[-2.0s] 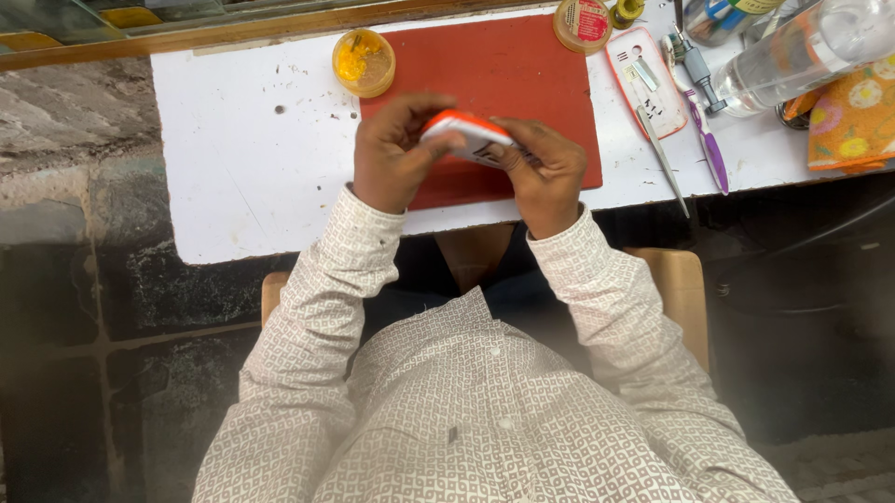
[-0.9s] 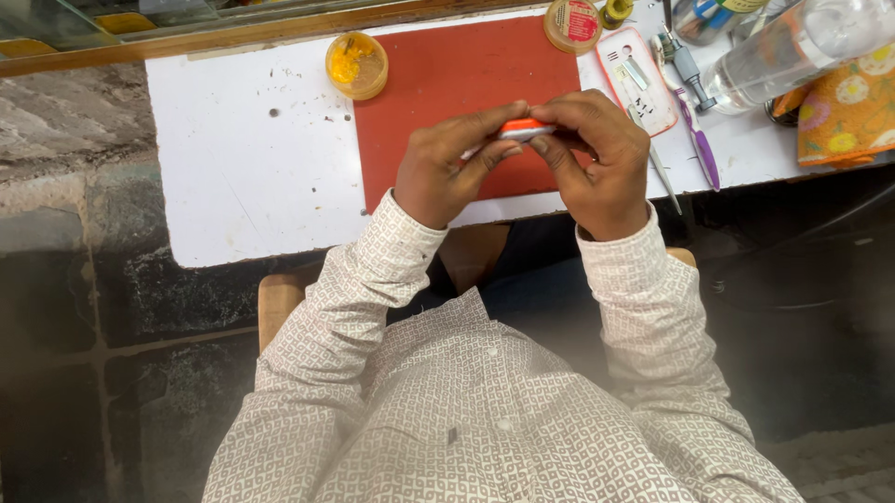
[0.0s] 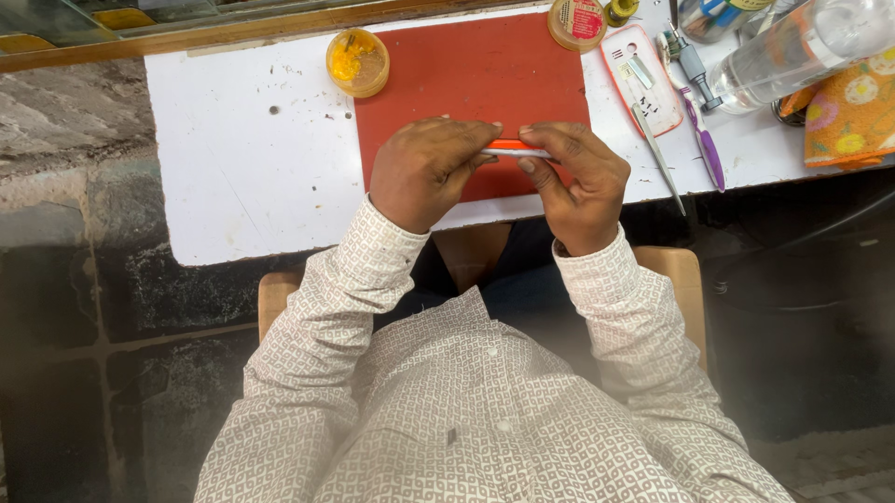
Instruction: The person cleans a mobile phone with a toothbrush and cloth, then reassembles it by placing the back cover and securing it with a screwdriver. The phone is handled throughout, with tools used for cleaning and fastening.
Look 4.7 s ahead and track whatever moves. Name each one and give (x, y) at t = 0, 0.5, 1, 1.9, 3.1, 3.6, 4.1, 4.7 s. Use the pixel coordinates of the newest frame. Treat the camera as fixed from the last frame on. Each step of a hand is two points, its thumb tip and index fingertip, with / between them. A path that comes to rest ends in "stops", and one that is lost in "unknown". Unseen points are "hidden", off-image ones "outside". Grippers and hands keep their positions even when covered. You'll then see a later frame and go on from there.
white and orange mobile phone: (509, 148) (502, 138) (506, 140) (468, 153) (453, 130) (453, 131) (471, 142) (480, 144)
left hand: (492, 156)/(496, 127) (461, 148)/(459, 114) (457, 160)/(450, 140) (452, 185)/(431, 109) (442, 146)/(438, 117) (443, 146)/(441, 120) (443, 179)/(441, 156) (445, 182)/(435, 142)
right hand: (518, 158)/(526, 131) (541, 150)/(550, 123) (558, 145)/(564, 115) (446, 149)/(438, 128) (466, 142)/(468, 120) (461, 141)/(467, 126) (467, 175)/(470, 160) (523, 171)/(531, 152)

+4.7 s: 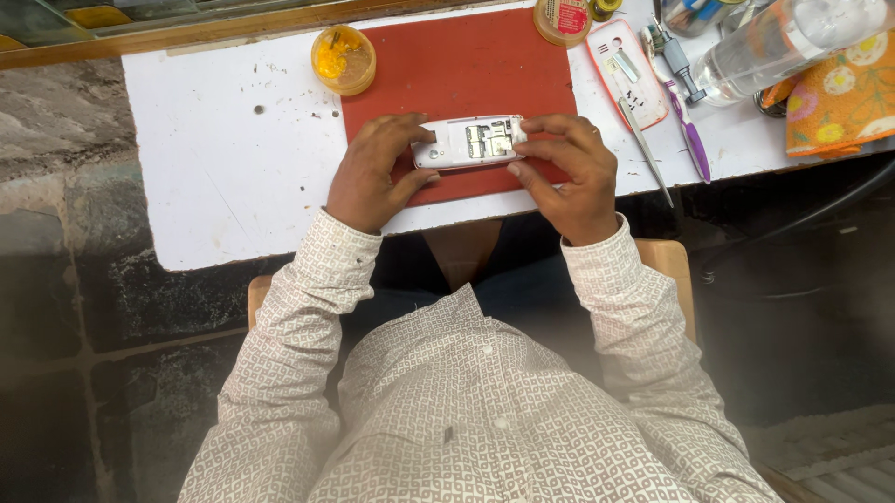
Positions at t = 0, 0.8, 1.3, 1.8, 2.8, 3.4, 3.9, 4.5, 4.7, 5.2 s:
white and orange mobile phone: (468, 141) (446, 150) (467, 143) (480, 144) stops
gray metal screwdriver: (675, 59) (675, 59) (675, 59) (688, 55) (713, 48) (679, 131) (571, 134) (527, 154) (534, 151) (538, 155)
left hand: (434, 180)/(424, 139) (449, 163)/(447, 137) (419, 180)/(410, 154) (426, 189)/(423, 150) (425, 192)/(420, 142) (425, 192)/(417, 143) (456, 143)/(447, 116) (477, 126)/(483, 119) (471, 124)/(473, 117) (483, 139)/(474, 126)
right hand: (512, 167)/(519, 148) (453, 156)/(453, 130) (429, 168)/(423, 154) (609, 73)/(617, 50) (711, 92)/(721, 52) (683, 142)/(685, 126) (577, 144)/(579, 126) (539, 160)/(535, 144) (542, 159)/(541, 140) (543, 167)/(549, 145)

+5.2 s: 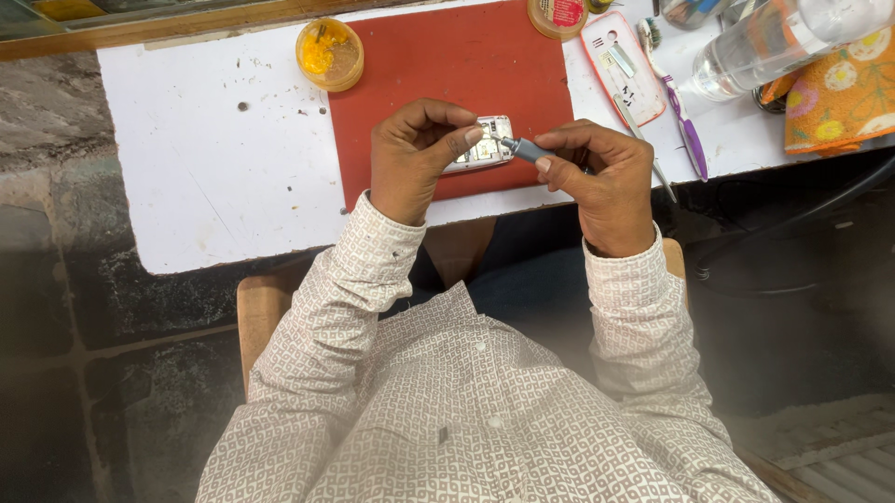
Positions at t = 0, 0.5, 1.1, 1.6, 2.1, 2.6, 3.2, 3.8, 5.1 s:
gray metal screwdriver: (533, 152) (534, 148) (542, 145) (496, 141) (500, 142) (502, 142) (528, 144) (544, 123) (551, 133)
metal tweezers: (640, 137) (640, 137) (640, 137) (641, 142) (803, 90) (699, 82) (663, 78) stops
purple and white toothbrush: (680, 113) (680, 113) (680, 113) (680, 113) (680, 113) (660, 100) (651, 106) stops
left hand: (477, 134)/(468, 121) (471, 129)/(462, 114) (469, 131)/(462, 118) (448, 120)/(439, 106) (446, 121)/(427, 107) (446, 122)/(424, 108) (460, 129)/(432, 111) (469, 135)/(445, 119) (430, 190)/(409, 134)
right hand: (538, 163)/(544, 140) (537, 164)/(551, 132) (548, 149)/(562, 128) (641, 149)/(657, 128) (755, 121)/(798, 79) (712, 123)/(734, 85) (542, 158)/(560, 127) (546, 137)/(617, 110) (539, 151)/(589, 105)

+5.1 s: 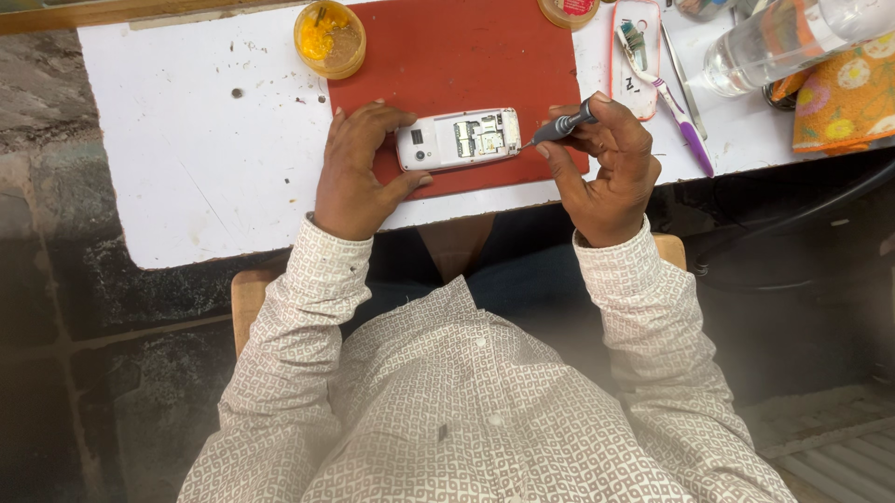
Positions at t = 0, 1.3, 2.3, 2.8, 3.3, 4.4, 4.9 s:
gray metal screwdriver: (558, 127) (543, 130) (550, 131) (712, 96) (693, 94) (575, 139) (581, 133)
left hand: (428, 182)/(408, 124) (430, 182)/(410, 122) (428, 181)/(409, 120) (423, 180)/(404, 121) (423, 180)/(404, 121) (483, 135)/(493, 140) (485, 137)/(489, 140)
right hand: (541, 144)/(596, 98) (532, 148)/(564, 107) (541, 141)/(586, 108) (694, 102)/(780, 94) (674, 99)/(747, 91) (564, 148)/(664, 133) (567, 139)/(666, 120)

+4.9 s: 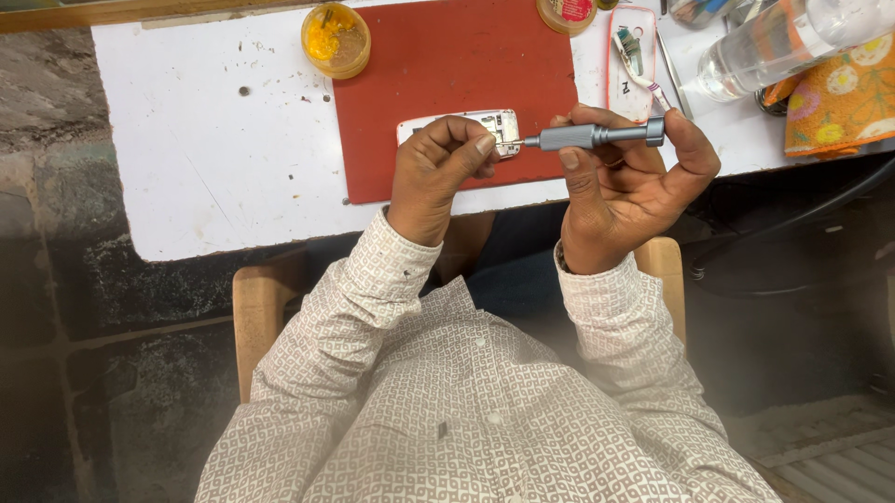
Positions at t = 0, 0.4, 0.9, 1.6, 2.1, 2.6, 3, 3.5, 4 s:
gray metal screwdriver: (579, 136) (581, 131) (579, 128) (573, 133) (596, 107) (568, 105) (561, 101) (534, 87) (532, 83)
left hand: (485, 140)/(489, 143) (488, 144)/(487, 145) (490, 147)/(487, 147) (484, 141)/(485, 143) (453, 162)/(422, 108) (432, 180)/(413, 110) stops
right hand: (566, 142)/(661, 123) (568, 141)/(661, 117) (567, 134)/(655, 117) (557, 139)/(647, 119) (579, 116)/(674, 95) (552, 116)/(618, 87) (545, 110)/(604, 80) (520, 117)/(559, 58) (513, 111)/(553, 55)

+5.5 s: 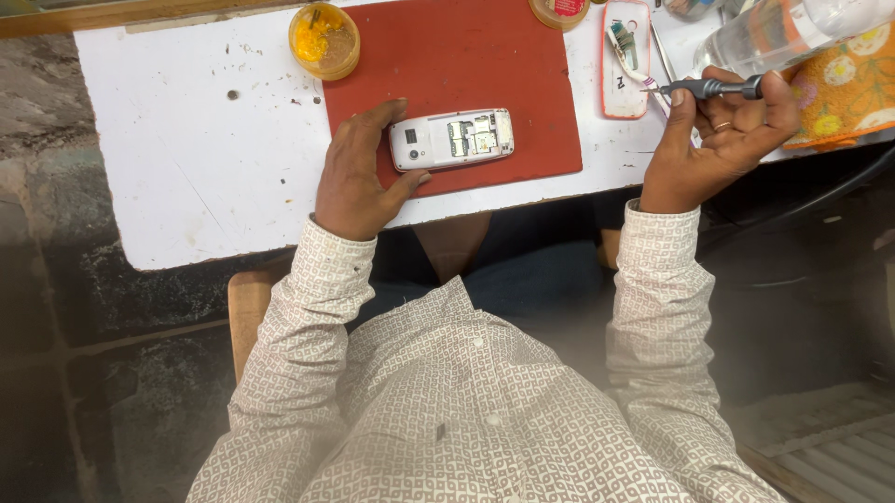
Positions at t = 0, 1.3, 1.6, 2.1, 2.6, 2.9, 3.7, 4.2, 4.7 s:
gray metal screwdriver: (702, 88) (542, 69) (540, 65) (551, 71) (542, 103) (542, 106) (455, 127) (430, 138) (414, 142)
left hand: (426, 178)/(398, 104) (483, 107)/(467, 83) (459, 79)/(451, 73) (428, 65)/(425, 59) (450, 127)/(446, 105) (448, 123)/(441, 109) (396, 161)/(371, 108) (419, 182)/(392, 108) (425, 172)/(401, 107)
right hand: (680, 89)/(762, 83) (524, 81)/(611, 51) (519, 75)/(601, 44) (532, 82)/(621, 51) (522, 115)/(613, 86) (520, 117)/(617, 93) (449, 147)/(490, 90) (426, 157)/(444, 112) (418, 165)/(419, 119)

